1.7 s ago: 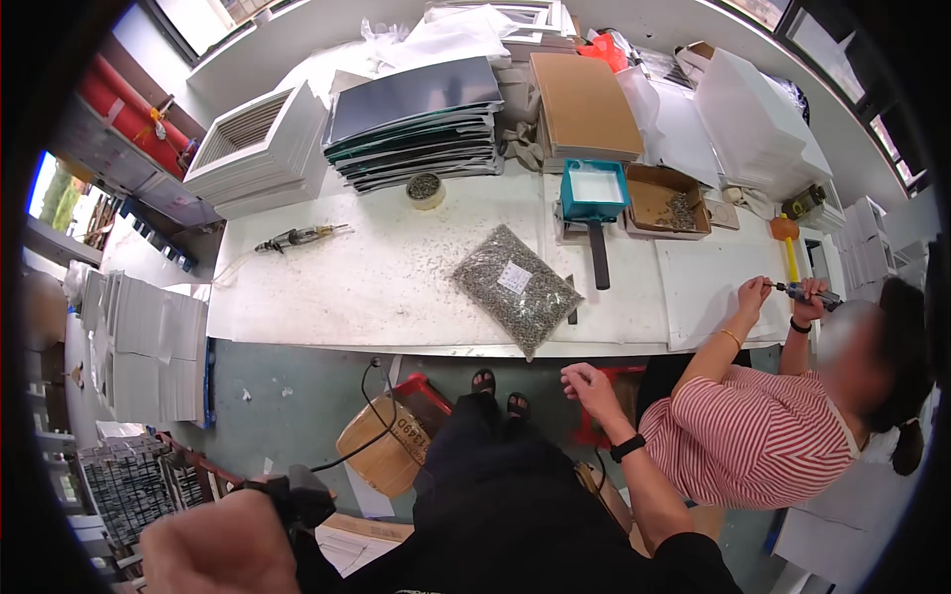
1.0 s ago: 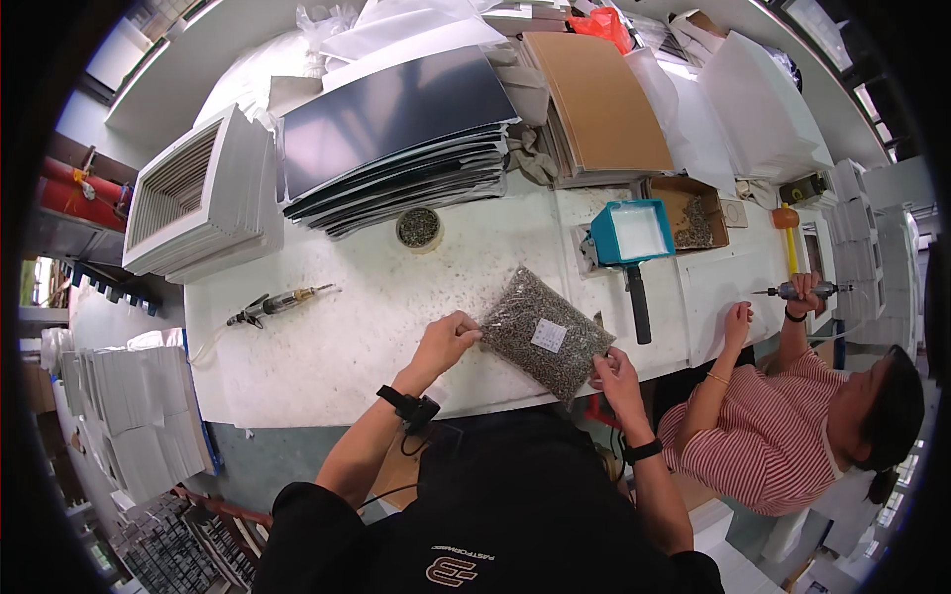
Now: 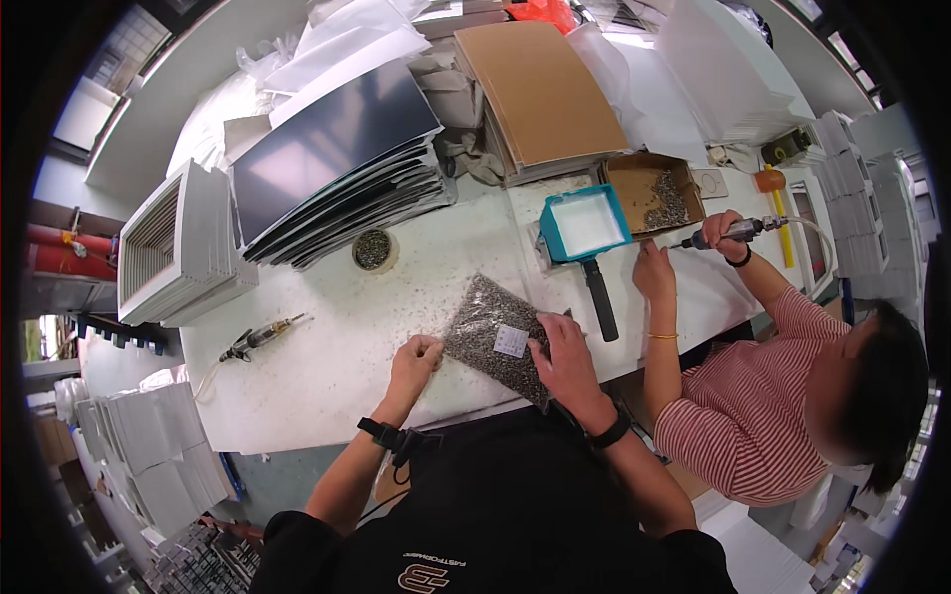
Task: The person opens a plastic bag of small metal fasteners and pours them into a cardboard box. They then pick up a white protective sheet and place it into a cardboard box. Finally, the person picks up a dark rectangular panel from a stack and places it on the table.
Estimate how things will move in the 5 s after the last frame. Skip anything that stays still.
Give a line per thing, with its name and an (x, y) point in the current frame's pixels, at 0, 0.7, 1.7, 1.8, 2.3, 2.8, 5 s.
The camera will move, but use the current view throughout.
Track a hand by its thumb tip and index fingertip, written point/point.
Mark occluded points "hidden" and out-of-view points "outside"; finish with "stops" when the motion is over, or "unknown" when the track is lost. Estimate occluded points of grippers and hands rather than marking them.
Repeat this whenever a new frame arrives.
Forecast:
clear plastic bag of small metal fasteners: (502, 339) (521, 342) (488, 309) (489, 303) (502, 300) (490, 313) (414, 235)
small flat knife with black handle: (568, 315) (568, 315) (568, 315) (568, 315) (568, 315) (563, 326) (391, 248)
left hand: (438, 344)/(437, 348) (472, 352)/(470, 351) (425, 314)/(422, 310) (429, 305)/(426, 302) (450, 304)/(446, 301) (431, 323)/(428, 321) (362, 256)/(355, 256)
right hand: (533, 344)/(542, 318) (499, 297)/(523, 289) (521, 283)/(525, 293) (528, 276)/(532, 285) (562, 355)/(575, 345) (555, 345)/(565, 343) (408, 252)/(409, 237)

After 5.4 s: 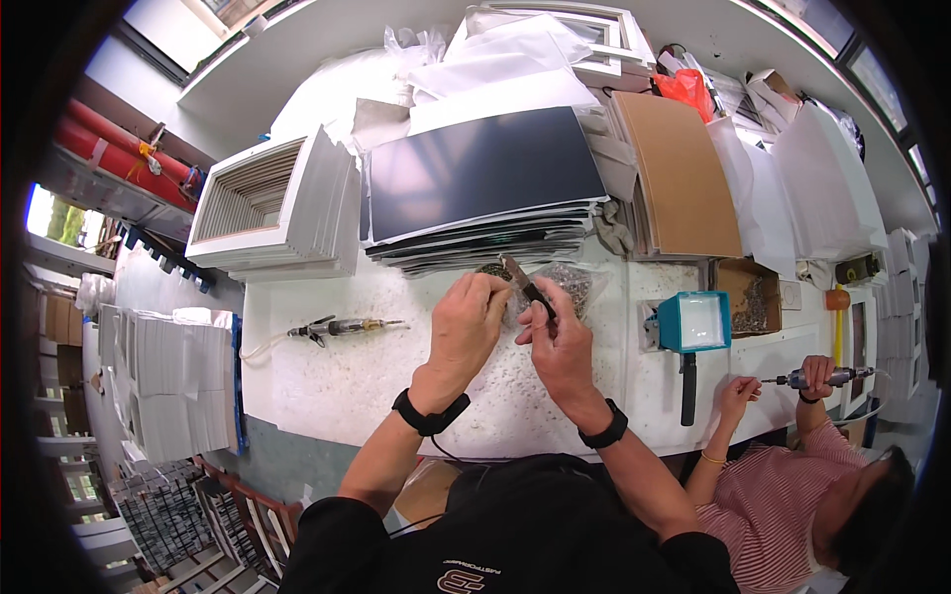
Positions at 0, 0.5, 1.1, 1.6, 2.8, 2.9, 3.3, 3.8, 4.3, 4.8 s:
clear plastic bag of small metal fasteners: (562, 290) (553, 284) (551, 279) (548, 279) (541, 281) (541, 280) (538, 277) (543, 277) (545, 276) (550, 285)
small flat knife with black handle: (528, 287) (522, 274) (518, 258) (516, 258) (508, 271) (506, 262) (499, 274) (496, 391) (509, 393) (509, 393)
left hand: (506, 293)/(499, 291) (505, 277)/(497, 277) (500, 267)/(493, 268) (495, 263)/(492, 262) (490, 260)/(486, 258) (491, 261)/(486, 259) (481, 257)/(478, 257) (418, 354)/(417, 347) (541, 302)/(510, 260) (549, 318)/(517, 275)
right hand: (532, 307)/(537, 281) (522, 302)/(528, 264) (516, 293)/(524, 253) (514, 293)/(520, 254) (503, 301)/(510, 262) (503, 295)/(510, 255) (496, 316)/(497, 270) (506, 397)/(497, 383) (552, 309)/(574, 261) (551, 321)/(568, 268)

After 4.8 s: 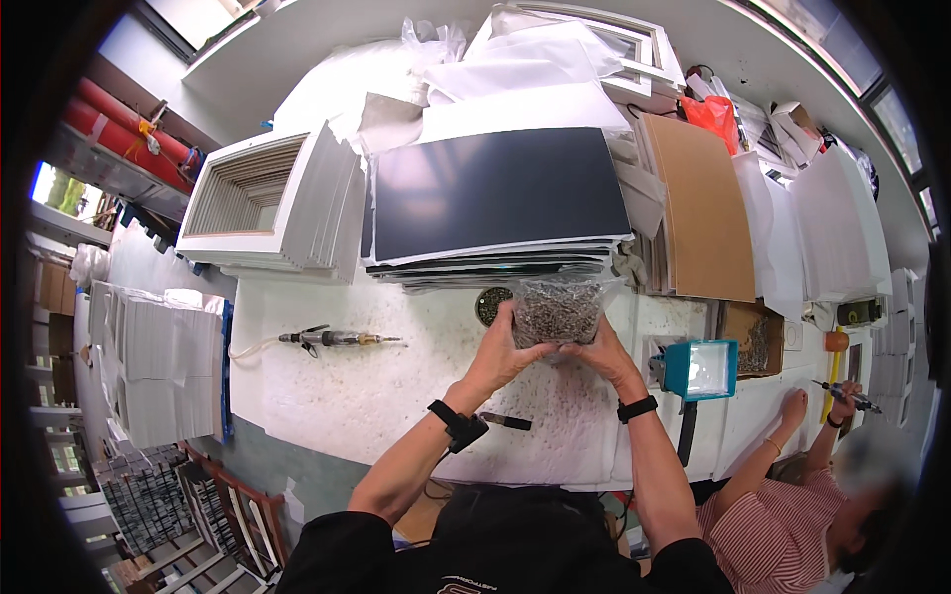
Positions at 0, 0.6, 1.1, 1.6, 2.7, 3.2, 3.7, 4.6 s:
clear plastic bag of small metal fasteners: (557, 313) (560, 331) (566, 425) (727, 494) (784, 396) (785, 387) stops
left hand: (555, 351)/(524, 302) (551, 372)/(537, 317) (559, 472)/(549, 392) (714, 539)/(725, 460) (778, 367)/(773, 363) (771, 353)/(776, 349) (769, 348)/(785, 352) (765, 345)/(771, 346)
right hand: (556, 354)/(577, 296) (553, 370)/(572, 321) (558, 480)/(586, 402) (704, 538)/(726, 491) (804, 379)/(803, 370) (802, 366)/(808, 355) stops

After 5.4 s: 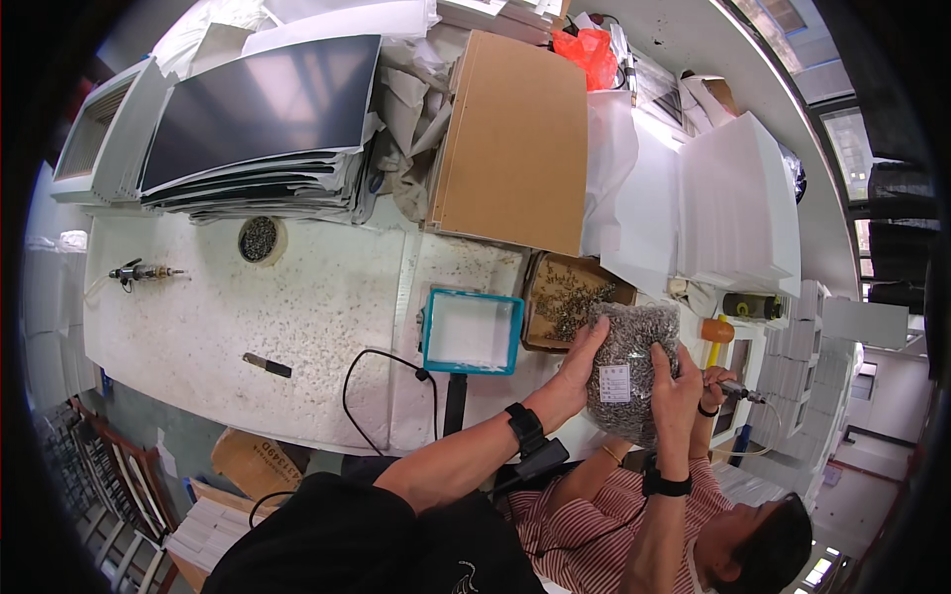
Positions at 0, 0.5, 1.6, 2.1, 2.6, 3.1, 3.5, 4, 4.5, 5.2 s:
clear plastic bag of small metal fasteners: (632, 373) (628, 374) (638, 378) (628, 383) (627, 367) (609, 398) (571, 431) (549, 439) (555, 446) (559, 445)
left hand: (604, 315)/(625, 322) (609, 329)/(626, 336) (603, 328)/(631, 336) (606, 326)/(629, 336) (628, 355)/(613, 333) (617, 404)/(605, 363) (569, 438)/(559, 402) (549, 455)/(545, 414) (543, 443)/(540, 409) (562, 453)/(562, 412)
right hand: (657, 347)/(665, 343) (658, 348)/(668, 343) (657, 344)/(659, 338) (645, 351)/(646, 346) (648, 378)/(646, 367) (622, 413)/(625, 393) (579, 441)/(588, 420) (562, 442)/(574, 421) (589, 485)/(612, 470) (292, 368)/(291, 357)

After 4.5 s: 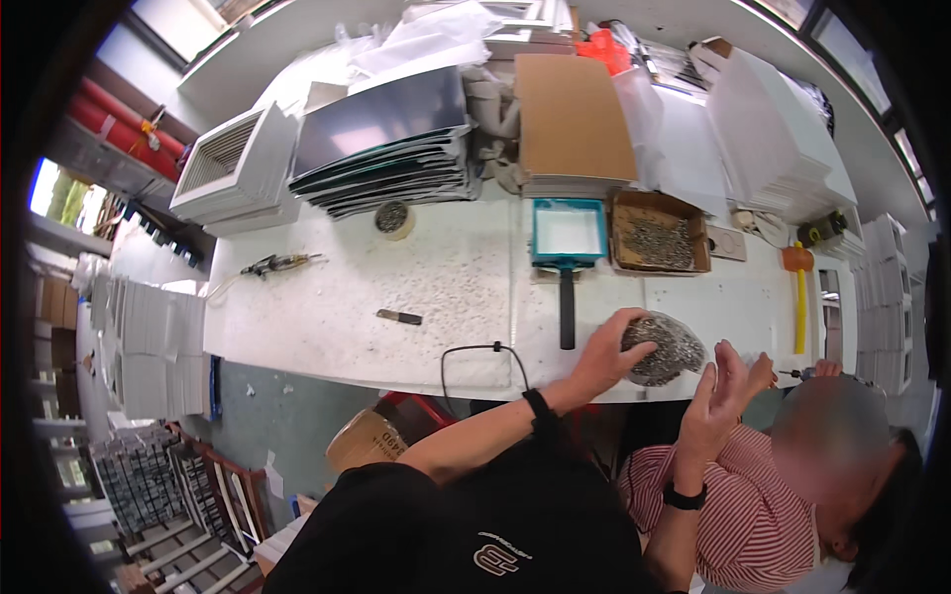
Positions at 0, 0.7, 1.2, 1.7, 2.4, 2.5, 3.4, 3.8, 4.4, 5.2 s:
small flat knife with black handle: (400, 316) (399, 321) (422, 282) (670, 319) (681, 301) (681, 300) (676, 308) (675, 317) (675, 317) (676, 327)
left hand: (650, 346)/(641, 314) (670, 358)/(662, 317) (656, 353)/(644, 310) (645, 345)/(641, 334) (651, 318)/(652, 313) stops
right hand: (697, 368)/(714, 342) (419, 330)/(419, 321) (458, 304)/(457, 293) (703, 339)/(694, 314) (714, 314)/(702, 295) (714, 313)/(701, 294) (705, 319)/(682, 298) (701, 328)/(680, 306) (701, 329)/(679, 305) (700, 337)/(682, 310)

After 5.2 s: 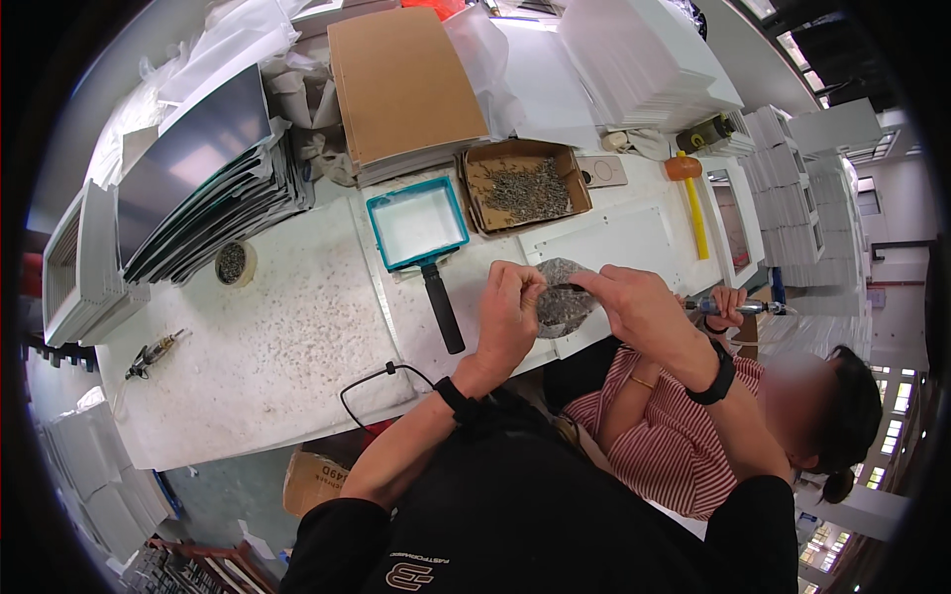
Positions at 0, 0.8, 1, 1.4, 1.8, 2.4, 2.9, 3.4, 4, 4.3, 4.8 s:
clear plastic bag of small metal fasteners: (562, 300) (561, 300) (560, 300) (562, 298) (561, 298) (559, 305) (590, 289) (557, 294) (548, 283) (567, 291) (587, 238)
small flat knife with black handle: (572, 287) (563, 286) (576, 290) (581, 277) (551, 236) (424, 229) (295, 264) stops
left hand: (537, 284)/(535, 282) (537, 286)/(534, 284) (533, 285)/(529, 283) (530, 283)/(526, 282) (531, 287)/(528, 284) (538, 294)/(540, 277) (542, 295)/(536, 284) (529, 293)/(518, 278) (553, 311)/(511, 266) (564, 293)/(529, 273) (560, 210)/(577, 220)
right hand: (604, 298)/(577, 275) (603, 305)/(577, 282) (619, 312)/(594, 286) (619, 295)/(602, 269) (589, 251)/(581, 234) (421, 229)/(427, 222) (467, 273)/(480, 216) (544, 327)/(562, 280) (545, 313)/(555, 277) (561, 315)/(571, 287) (600, 237)/(602, 220)

